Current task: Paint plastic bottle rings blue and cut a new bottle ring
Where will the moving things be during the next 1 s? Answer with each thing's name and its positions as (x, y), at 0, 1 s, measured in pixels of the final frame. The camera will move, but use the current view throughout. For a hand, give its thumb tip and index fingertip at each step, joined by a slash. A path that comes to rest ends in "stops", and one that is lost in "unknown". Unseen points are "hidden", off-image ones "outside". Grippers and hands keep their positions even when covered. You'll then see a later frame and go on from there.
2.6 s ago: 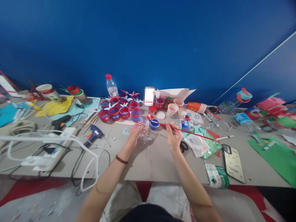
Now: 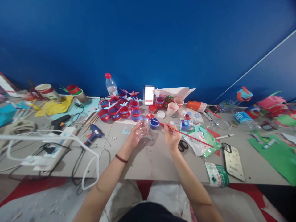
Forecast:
left hand: (140, 124)/(144, 124) (147, 127)/(145, 124)

